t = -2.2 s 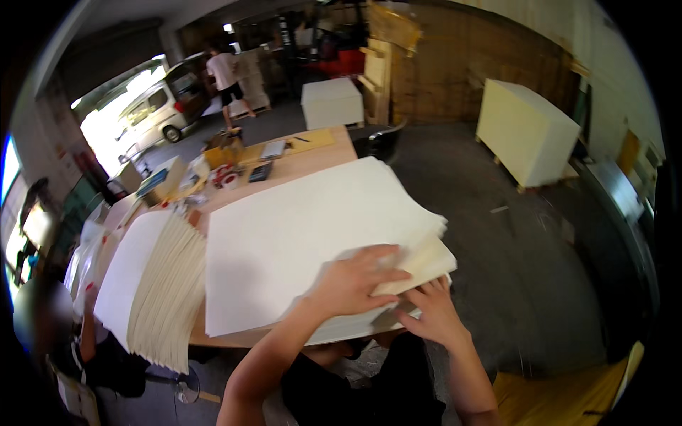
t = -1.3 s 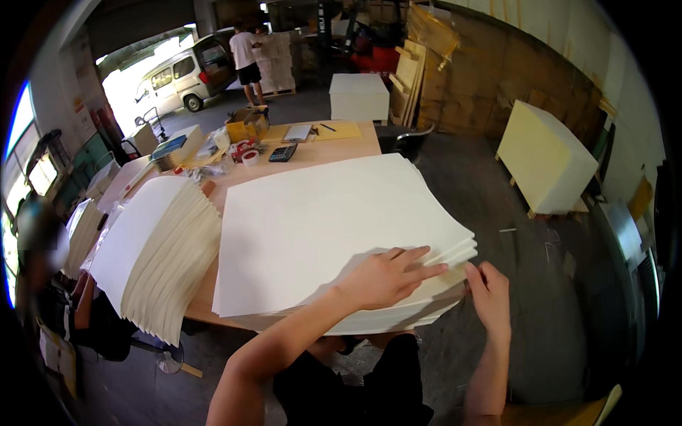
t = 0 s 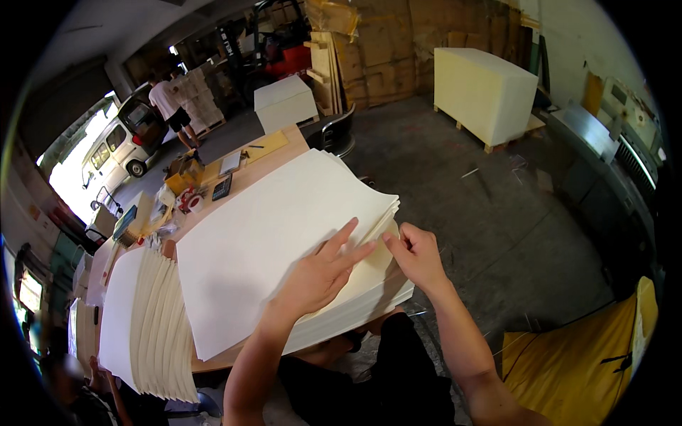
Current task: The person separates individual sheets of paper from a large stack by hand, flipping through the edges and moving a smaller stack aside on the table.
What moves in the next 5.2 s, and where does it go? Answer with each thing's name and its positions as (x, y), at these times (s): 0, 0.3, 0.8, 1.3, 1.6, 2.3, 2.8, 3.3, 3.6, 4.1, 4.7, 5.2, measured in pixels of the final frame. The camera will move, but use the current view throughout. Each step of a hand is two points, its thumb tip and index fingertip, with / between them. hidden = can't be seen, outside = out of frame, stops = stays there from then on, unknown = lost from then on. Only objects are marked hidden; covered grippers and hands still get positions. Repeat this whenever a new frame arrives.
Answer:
batch of large white paper sheets: (277, 245) (275, 246) (274, 247) (274, 247) (274, 247) (274, 245) (297, 244) (299, 240) (287, 237) (279, 242) stops
left hand: (350, 268)/(370, 253) (364, 286)/(369, 260) (357, 279)/(367, 255) (361, 288)/(366, 260) (355, 277)/(366, 256) (358, 286)/(365, 259) (354, 276)/(361, 238) (353, 271)/(359, 230) (342, 257)/(360, 233) (362, 279)/(367, 248) (353, 268)/(371, 245) (366, 285)/(371, 254)
right hand: (390, 231)/(399, 252) (397, 224)/(401, 245) (394, 232)/(401, 251) (401, 223)/(404, 244) (398, 226)/(403, 249) (382, 285)/(378, 266) (376, 290)/(365, 269) (397, 250)/(413, 254) (383, 226)/(387, 240) (397, 218)/(403, 242) (398, 226)/(409, 250) (399, 221)/(406, 244)

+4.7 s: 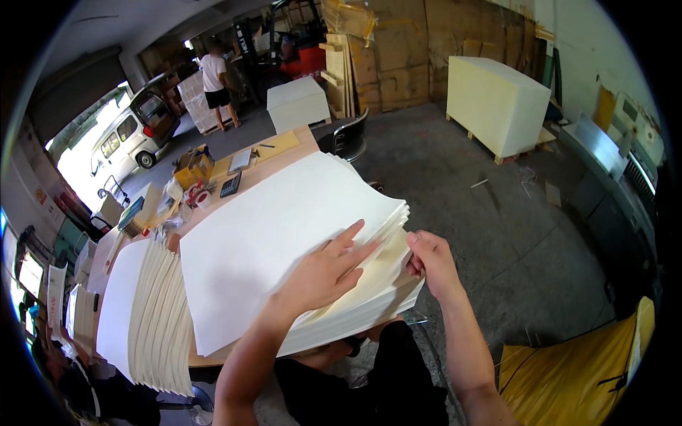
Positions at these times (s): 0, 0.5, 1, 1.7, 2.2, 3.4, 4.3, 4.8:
batch of large white paper sheets: (282, 245) (284, 244) (284, 245) (285, 245) (284, 245) (275, 283) (229, 291) (102, 291)
left hand: (361, 275)/(381, 253) (373, 292)/(380, 261) (365, 280)/(378, 260) (370, 286)/(382, 264) (370, 292)/(380, 264) (308, 355)/(282, 344) (209, 378)/(200, 359) (104, 357)/(104, 349)
right hand: (409, 236)/(418, 260) (409, 230)/(415, 254) (408, 231)/(416, 253) (409, 231)/(415, 252) (380, 293)/(385, 278) (419, 258)/(402, 243) (341, 232)/(339, 230) (133, 251)/(135, 238)

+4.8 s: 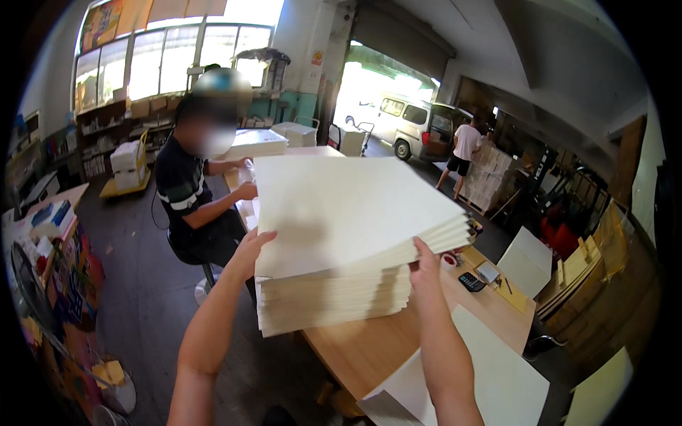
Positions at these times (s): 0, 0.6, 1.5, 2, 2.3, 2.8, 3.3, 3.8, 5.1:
batch of large white paper sheets: (352, 211) (344, 230) (359, 242) stops
batch of large white paper sheets: (485, 378) (485, 378) (485, 378) (485, 378) (479, 398) stops
left hand: (275, 232)/(281, 227) (269, 239)/(278, 243) outside outside outside outside outside outside outside
right hand: (414, 240)/(423, 233) (396, 266)/(400, 271) outside outside outside outside outside outside outside

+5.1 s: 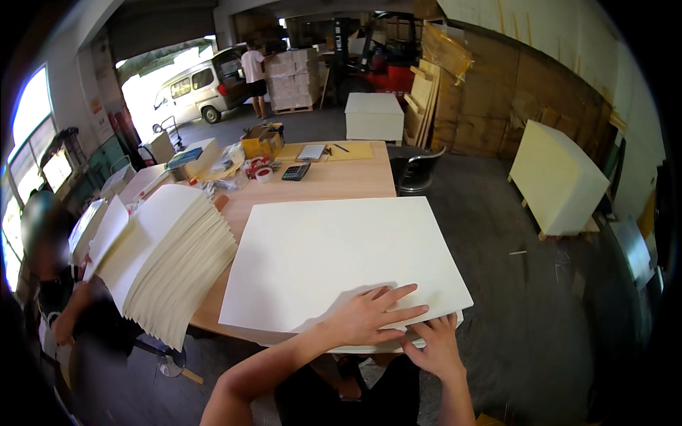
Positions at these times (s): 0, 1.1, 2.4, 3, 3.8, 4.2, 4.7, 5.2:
left hand: (402, 332)/(422, 307) (406, 306)/(426, 295) (404, 324)/(415, 299) (407, 323)/(414, 303) (406, 325)/(416, 299) (404, 314)/(418, 299) (401, 321)/(415, 300) (407, 318)/(423, 289)
right hand: (404, 341)/(407, 323) (458, 287)/(464, 306) (460, 274)/(458, 297) (460, 275)/(459, 297) (460, 274)/(461, 298) (460, 273)/(459, 296) (422, 326)/(430, 317) (417, 329)/(418, 314)

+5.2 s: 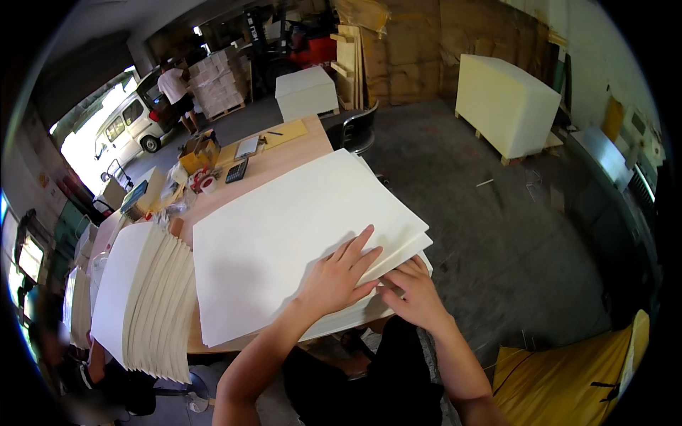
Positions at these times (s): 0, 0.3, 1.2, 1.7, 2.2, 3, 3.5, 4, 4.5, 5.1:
left hand: (373, 283)/(379, 249) (378, 281)/(378, 244) (377, 294)/(380, 261) (365, 271)/(379, 255) (376, 292)/(379, 263) (375, 286)/(380, 263) (373, 284)/(381, 262) (375, 290)/(387, 265) (378, 278)/(388, 244) (374, 274)/(389, 259)
right hand: (388, 290)/(384, 275) (430, 264)/(444, 274) (415, 225)/(420, 252) (408, 233)/(419, 257) (414, 226)/(419, 249) (417, 225)/(418, 248) (417, 224)/(419, 248) (391, 298)/(387, 281) (412, 275)/(415, 270) (411, 240)/(422, 259)

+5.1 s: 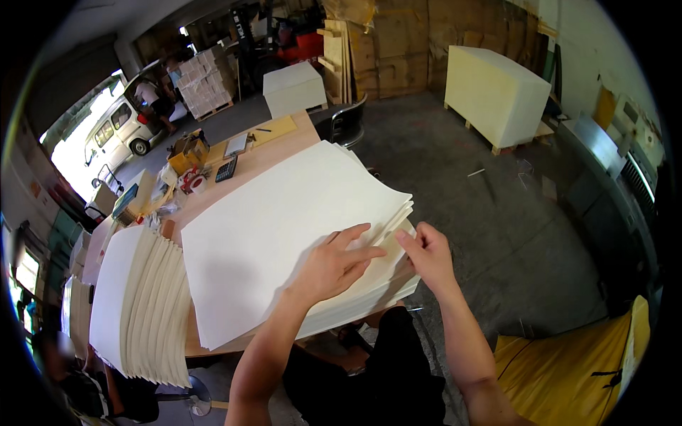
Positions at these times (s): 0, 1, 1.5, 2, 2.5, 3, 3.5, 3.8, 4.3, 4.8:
left hand: (367, 267)/(382, 251) (365, 266)/(383, 252) (371, 286)/(380, 255) (367, 274)/(380, 254) (365, 268)/(380, 249) (372, 285)/(382, 254) (379, 283)/(394, 246) (379, 273)/(380, 234) (370, 256)/(374, 220) (374, 281)/(385, 247)
right hand: (404, 231)/(416, 250) (403, 227)/(412, 248) (412, 222)/(417, 246) (409, 221)/(416, 243) (408, 228)/(413, 249) (425, 227)/(425, 248) (389, 291)/(380, 273) (399, 275)/(397, 264) (405, 235)/(418, 250) (411, 222)/(414, 243)

